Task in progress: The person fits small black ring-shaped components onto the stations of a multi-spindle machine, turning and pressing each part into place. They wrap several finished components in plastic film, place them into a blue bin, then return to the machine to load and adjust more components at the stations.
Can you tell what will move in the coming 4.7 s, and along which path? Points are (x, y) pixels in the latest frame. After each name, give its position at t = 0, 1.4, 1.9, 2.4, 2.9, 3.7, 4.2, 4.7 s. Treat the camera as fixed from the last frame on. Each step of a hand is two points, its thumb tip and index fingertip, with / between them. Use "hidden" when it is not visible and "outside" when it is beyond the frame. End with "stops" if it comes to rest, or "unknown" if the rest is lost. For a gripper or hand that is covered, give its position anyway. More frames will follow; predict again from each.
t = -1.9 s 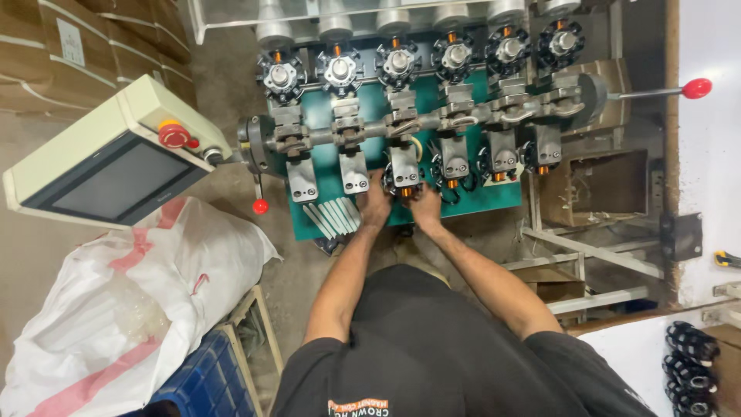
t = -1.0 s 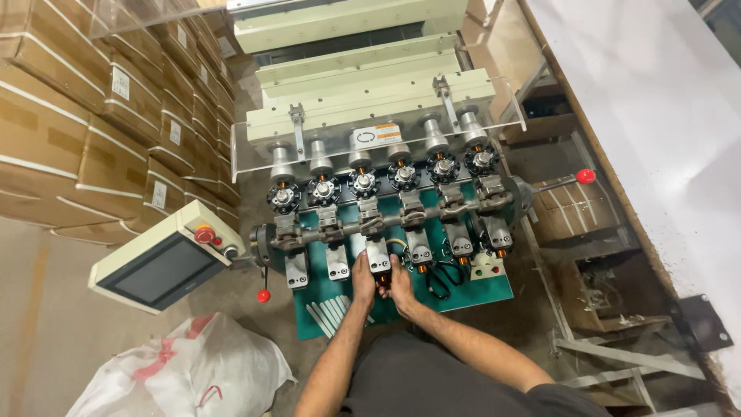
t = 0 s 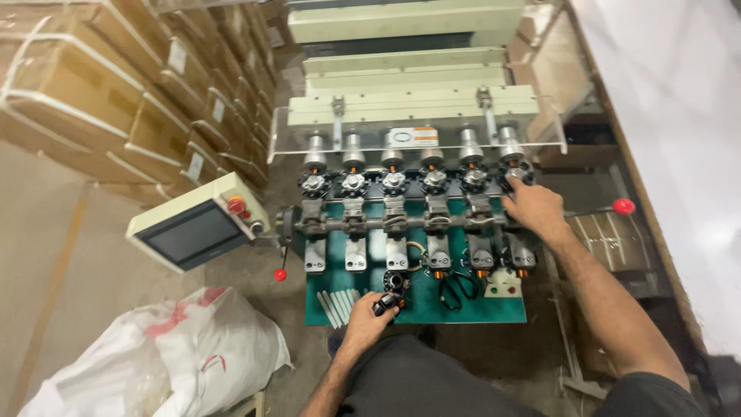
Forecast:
black ring stator with copper coil: (389, 302) (360, 297) (386, 299) (367, 295) (368, 285) (330, 333) (345, 306) (372, 310)
white tape strip: (357, 300) hidden hidden hidden hidden (356, 295) (364, 302) (382, 302)
left hand: (394, 311)/(391, 300) (348, 309)/(355, 279) (391, 296)/(392, 292) (377, 289)/(366, 274) (373, 281)/(371, 277) (338, 332)/(332, 321) (357, 312)/(350, 296) (374, 322)/(370, 286)
right hand: (503, 201)/(508, 179) (379, 277)/(368, 286) (393, 278)/(391, 273) (397, 288)/(384, 280) (384, 310)/(380, 303) (367, 295)/(366, 300) (382, 305)/(390, 312) (394, 322)/(388, 299)

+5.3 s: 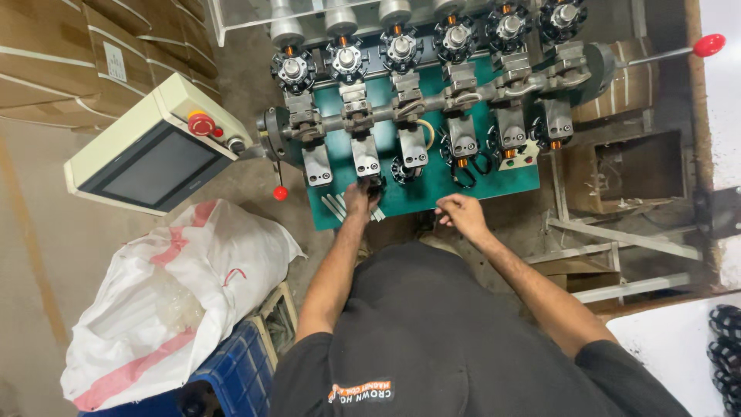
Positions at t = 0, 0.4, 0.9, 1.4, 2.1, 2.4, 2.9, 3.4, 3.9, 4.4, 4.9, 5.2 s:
black ring stator with copper coil: (461, 152) (461, 152) (429, 204) (406, 214) (391, 214) (360, 186) (329, 218) (326, 210) (343, 217) (346, 246) (359, 230) (382, 220)
white tape strip: (366, 203) (366, 203) (366, 203) hidden hidden hidden hidden hidden hidden (374, 206) (370, 216) (386, 207)
left hand: (366, 170)/(368, 174) (439, 135)/(440, 129) (436, 211)/(436, 185) (392, 193)/(409, 199) (378, 190)/(400, 198) (360, 183)/(357, 174) (325, 218)/(325, 209) (321, 212)/(322, 206) (336, 215)/(335, 213) (344, 235)/(344, 234) (365, 229)/(349, 213) (377, 222)/(386, 202)
right hand: (443, 202)/(438, 205) (482, 146)/(471, 148) (413, 180)/(434, 198) (409, 190)/(403, 185) (410, 199)/(400, 191) (384, 203)/(382, 200) (318, 59)/(321, 57) (336, 67)/(326, 60) (386, 216)/(387, 217) (375, 210)/(376, 214) (383, 216)/(396, 220) (401, 203)/(406, 203)

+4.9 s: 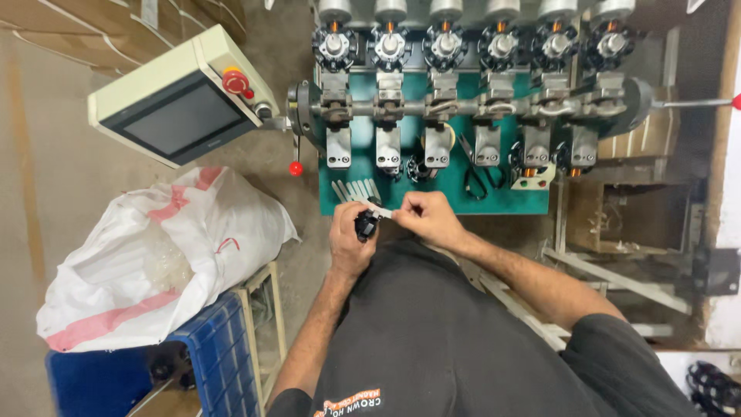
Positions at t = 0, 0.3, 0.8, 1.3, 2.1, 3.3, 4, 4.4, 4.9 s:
black ring stator with copper coil: (366, 224) (394, 220) (384, 237) (397, 176) (406, 168) stops
black ring stator with copper coil: (531, 161) (531, 161) (531, 161) (531, 161) (533, 165) (378, 191) (373, 198) (335, 217) (357, 217)
white tape strip: (380, 212) (407, 213) (402, 238) hidden hidden hidden hidden hidden hidden
white tape strip: (372, 189) (372, 189) (372, 189) (372, 189) (372, 189) (372, 189) (372, 189) (373, 197) (376, 212)
left hand: (374, 224)/(362, 204) (390, 218)/(401, 200) (390, 245)/(399, 208) (398, 160)/(390, 147) (509, 133)/(511, 131) (375, 171)/(368, 162) (373, 206)/(370, 197) (341, 222)/(340, 219) (366, 216)/(355, 198)
right hand: (393, 214)/(406, 220) (416, 204)/(421, 205) (404, 245)/(407, 231) (405, 185)/(404, 185) (544, 141)/(513, 153) (405, 177)/(401, 168) (398, 217)/(402, 215) (376, 206)/(377, 209) (394, 217)/(400, 223)

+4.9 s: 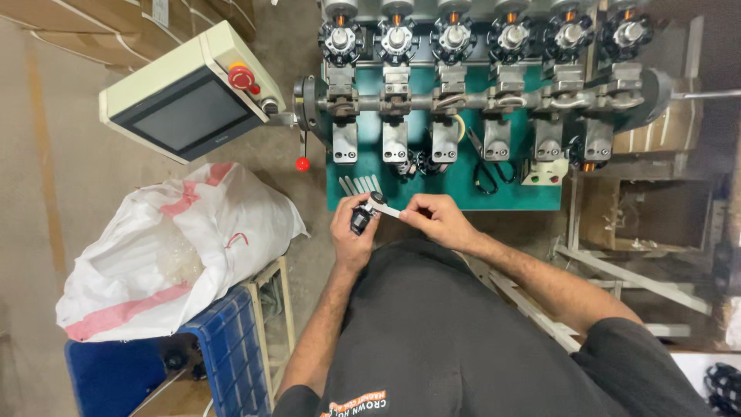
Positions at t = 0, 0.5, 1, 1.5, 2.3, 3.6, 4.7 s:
black ring stator with copper coil: (402, 167) (402, 167) (402, 167) (399, 181) (637, 395) outside outside
black ring stator with copper coil: (415, 163) (415, 163) (415, 163) (404, 180) (640, 398) outside outside
black ring stator with copper coil: (366, 215) (405, 210) (399, 210) (404, 186) (644, 400) outside outside
black ring stator with copper coil: (589, 154) (589, 154) (589, 154) (589, 154) (589, 154) (590, 160) (447, 208)
white tape strip: (386, 210) (411, 199) hidden hidden hidden hidden hidden
left hand: (376, 214)/(365, 196) (410, 218)/(411, 185) (400, 207)/(395, 193) (413, 167)/(407, 160) (448, 213)/(444, 213) (580, 122)/(567, 119) (436, 187)/(449, 190)
right hand: (404, 215)/(410, 222) (443, 217)/(438, 187) (405, 208)/(406, 209) (404, 169)/(407, 173) (671, 404)/(653, 403) (644, 138)/(600, 140) (451, 181)/(445, 176)

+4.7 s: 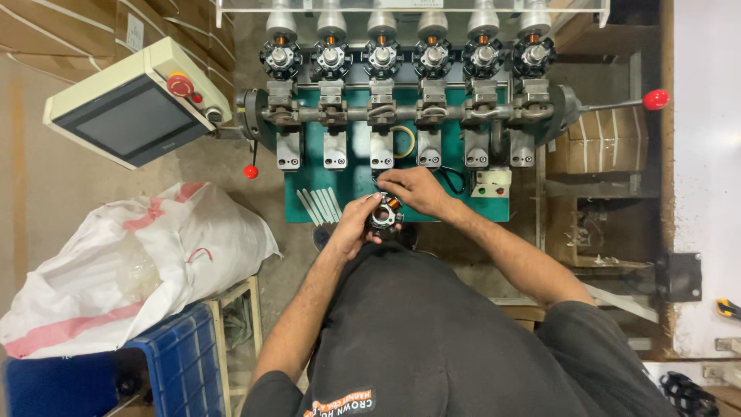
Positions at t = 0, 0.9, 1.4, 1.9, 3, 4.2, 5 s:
black ring stator with copper coil: (384, 214) (350, 197) (337, 187) (290, 230) (344, 191) (390, 191) outside
black ring stator with taped coil: (381, 176) (381, 176) (381, 176) (381, 176) hidden (394, 186) outside
white tape strip: (333, 203) hidden hidden (339, 212) (356, 184) hidden hidden
left hand: (374, 194)/(389, 198) (337, 179)/(358, 185) (340, 180)/(337, 172) (289, 220)/(291, 220) (352, 196)/(347, 175) (397, 164)/(386, 171) (409, 228)/(405, 227)
right hand: (386, 188)/(383, 183) (382, 193)/(374, 187) (347, 212)/(347, 210) (339, 220)/(338, 225) (374, 189)/(369, 179) (394, 165)/(393, 177) outside

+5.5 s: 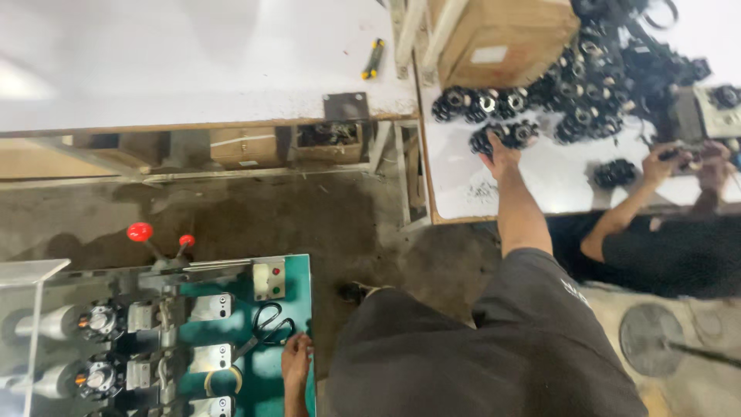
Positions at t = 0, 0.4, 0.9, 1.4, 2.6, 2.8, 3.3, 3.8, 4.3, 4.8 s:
left hand: (306, 329)/(305, 324) (302, 369)/(308, 368) outside outside outside outside outside outside outside outside
right hand: (487, 124)/(500, 130) (455, 123)/(451, 135) (287, 336)/(286, 333) outside outside outside outside outside outside outside

